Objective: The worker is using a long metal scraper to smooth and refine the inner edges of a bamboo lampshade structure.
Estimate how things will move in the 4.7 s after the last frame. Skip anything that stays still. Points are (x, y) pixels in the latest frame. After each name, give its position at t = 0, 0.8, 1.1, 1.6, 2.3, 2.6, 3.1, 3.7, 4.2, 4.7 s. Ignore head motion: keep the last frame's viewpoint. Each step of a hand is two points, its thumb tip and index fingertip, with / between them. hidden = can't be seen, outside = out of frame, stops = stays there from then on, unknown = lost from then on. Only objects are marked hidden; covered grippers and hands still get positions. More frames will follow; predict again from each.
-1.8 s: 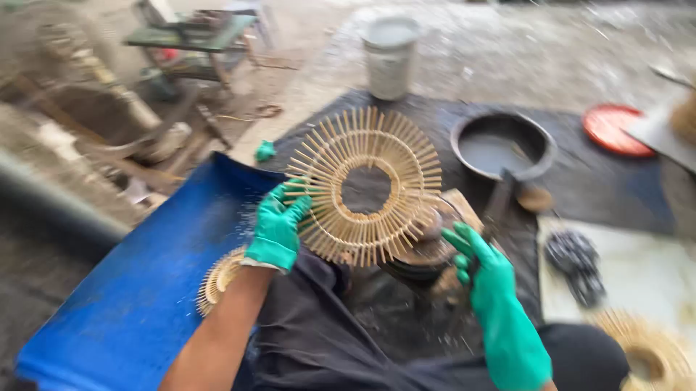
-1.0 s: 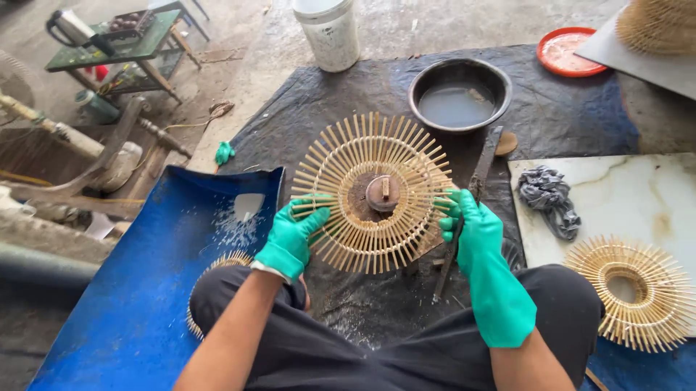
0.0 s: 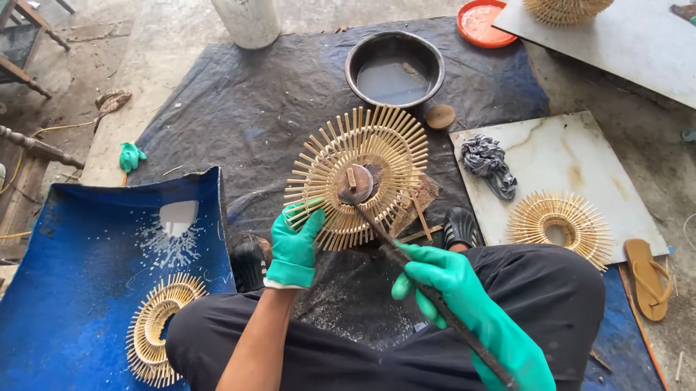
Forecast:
round spoked bamboo lampshade frame: (358, 178) (364, 181) (361, 186) (357, 183) (361, 188) (364, 191) (361, 185) (363, 186) (368, 189) (364, 182)
long dark metal scraper: (433, 295) (430, 294) (435, 305) (427, 298) (439, 317) (431, 307) (445, 314) (431, 311) (437, 309) (450, 319)
left hand: (321, 210)/(316, 198) (328, 219)/(319, 201) (321, 215)/(315, 201) (321, 221)/(312, 203) (321, 225)/(314, 211) (331, 230)/(320, 211) (321, 225)/(313, 211) (322, 227)/(314, 213) (332, 232)/(320, 211) (325, 225)/(316, 210)
right hand: (407, 268)/(390, 251) (413, 268)/(396, 248) (410, 279)/(393, 255) (409, 275)/(390, 252) (418, 270)/(404, 246) (414, 280)/(396, 258) (425, 269)/(412, 244) (419, 277)/(405, 253) (417, 280)/(399, 258) (425, 271)/(411, 248)

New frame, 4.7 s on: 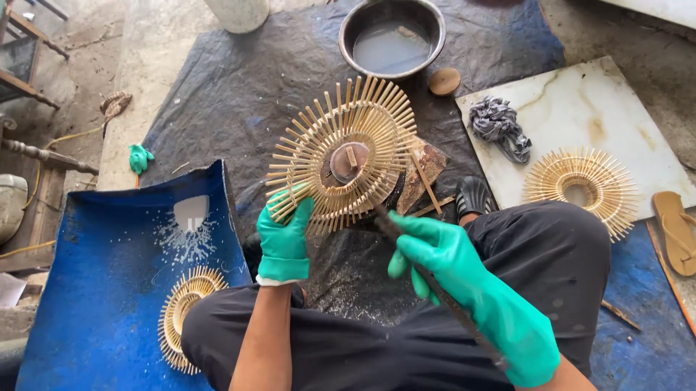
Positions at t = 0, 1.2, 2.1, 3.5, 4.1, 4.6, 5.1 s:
long dark metal scraper: (435, 282) (421, 274) (425, 280) (427, 267) (443, 283) (426, 269) (420, 257)
right hand: (406, 238)/(393, 217) (404, 239)/(388, 215) (403, 238)/(387, 215) (408, 249)/(386, 232) (407, 240)/(392, 217) (404, 244)/(387, 233) (406, 239)/(390, 223)

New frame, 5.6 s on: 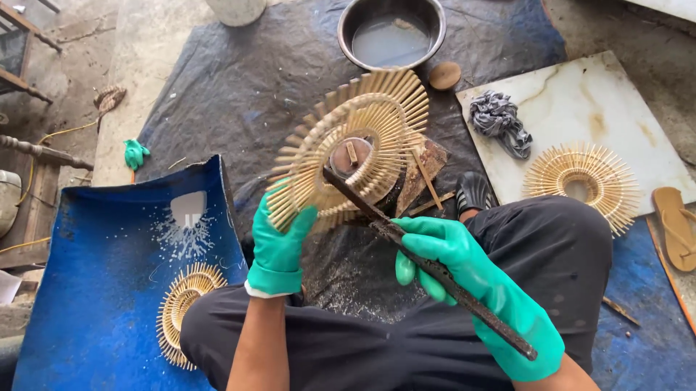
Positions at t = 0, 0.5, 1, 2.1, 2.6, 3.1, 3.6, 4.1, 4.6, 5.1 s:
round spoked bamboo lampshade frame: (348, 151) (334, 152) (338, 155) (355, 161) (341, 159) (332, 152) (344, 168) (342, 165) (338, 160) (342, 171)
long dark metal scraper: (428, 264) (423, 260) (426, 262) (428, 272) (442, 278) (440, 259) (424, 174) (407, 158) (401, 153) (413, 171)
left hand: (310, 210)/(294, 185) (298, 202)/(287, 189) (298, 204)/(288, 190) (311, 208)/(297, 186) (300, 206)/(291, 192) (295, 200)/(286, 188) (328, 206)/(336, 183) (317, 198)/(299, 174) (353, 168)/(340, 140) (350, 183)/(347, 155)
right hand: (409, 241)/(390, 228) (407, 236)/(391, 219) (407, 245)/(389, 228) (403, 242)/(386, 225) (405, 249)/(385, 234) (411, 234)/(390, 223) (406, 156)/(408, 161) (382, 152)/(395, 161) (378, 151)/(393, 160) (404, 157)/(408, 173)

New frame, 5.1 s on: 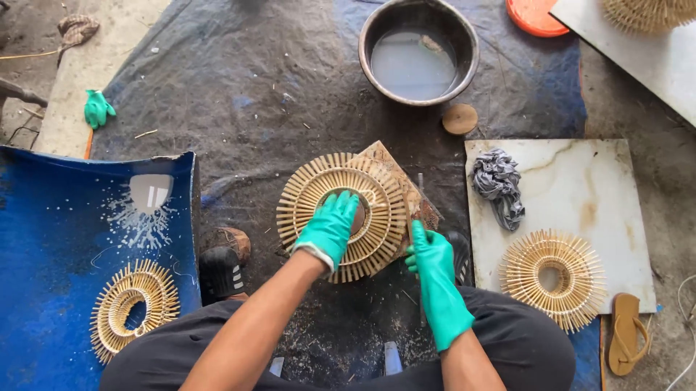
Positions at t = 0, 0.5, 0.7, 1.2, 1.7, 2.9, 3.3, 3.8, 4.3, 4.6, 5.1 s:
long dark metal scraper: (420, 241) (464, 248) (459, 296) (415, 309) (428, 335) (429, 336) (425, 329) (423, 322) (413, 312) (411, 312) (417, 313)
right hand: (415, 226)/(414, 237) (478, 248)/(461, 231) (469, 279)/(461, 255) (413, 279)/(407, 261) (431, 303)/(422, 286) (438, 312)/(434, 295) (431, 305)/(427, 288) (425, 290)/(419, 274) (417, 280)/(413, 262) (413, 278)/(408, 261) (410, 277)/(403, 260)

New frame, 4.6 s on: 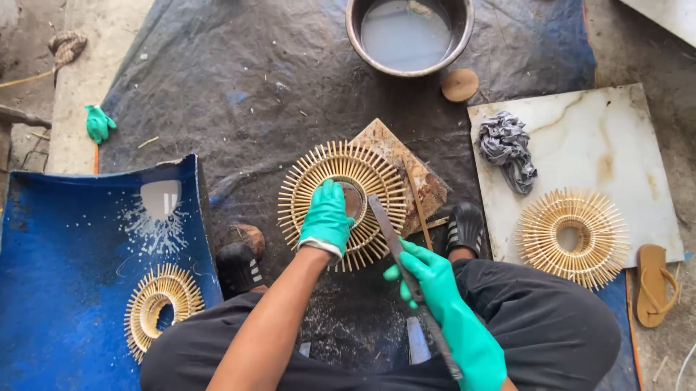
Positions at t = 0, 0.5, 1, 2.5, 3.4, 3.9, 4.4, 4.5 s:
long dark metal scraper: (414, 287) (423, 289) (436, 308) (407, 299) (433, 300) (415, 287) (422, 282) (428, 284)
left hand: (354, 221)/(340, 185) (343, 211)/(345, 185) (342, 217)/(339, 182) (348, 215)/(334, 183) (341, 210)/(346, 186) (347, 219)/(332, 183) (344, 205)/(348, 181) (345, 202)/(352, 184)
right hand: (413, 254)/(407, 238) (410, 253)/(402, 238) (430, 272)/(422, 257) (406, 272)/(402, 257) (422, 268)/(417, 252) (408, 254)/(405, 238) (414, 248)/(408, 233) (412, 248)/(406, 235)

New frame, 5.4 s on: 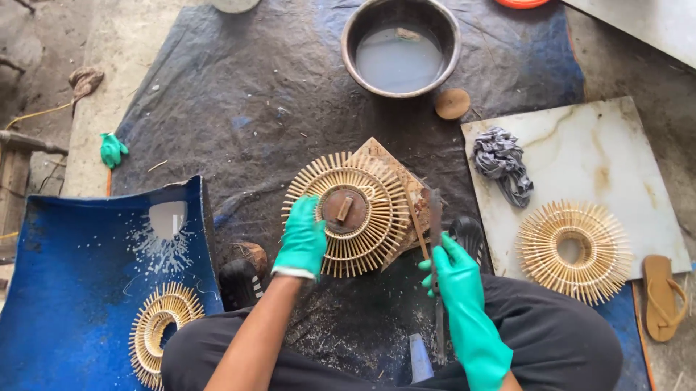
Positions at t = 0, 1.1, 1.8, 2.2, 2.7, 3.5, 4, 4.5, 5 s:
round spoked bamboo lampshade frame: (345, 214) (339, 210) (328, 204) (323, 208) (326, 214) (326, 210) (333, 219) (333, 216) (332, 213)
long dark metal scraper: (437, 277) (345, 141) (345, 141) (345, 141) hidden hidden hidden hidden hidden
round wooden turntable mold with peg: (344, 210) (341, 208) (328, 204) (321, 208) (324, 213) (323, 210) (331, 220) stops
left hand: (321, 218)/(320, 199) (332, 233)/(309, 200) (292, 211)/(287, 197) (293, 214)/(283, 191) (297, 223)/(288, 202) (312, 217)/(292, 182) (332, 215)/(310, 166) (333, 210)/(315, 167) (332, 207)/(308, 168)
right hand: (434, 250)/(439, 233) (343, 180)/(365, 193) (387, 116)/(389, 129) (371, 122)/(374, 142) (352, 139)/(362, 154) (371, 166)/(391, 192) (346, 175)/(363, 183) (339, 171)/(355, 177) (353, 167)/(375, 176)

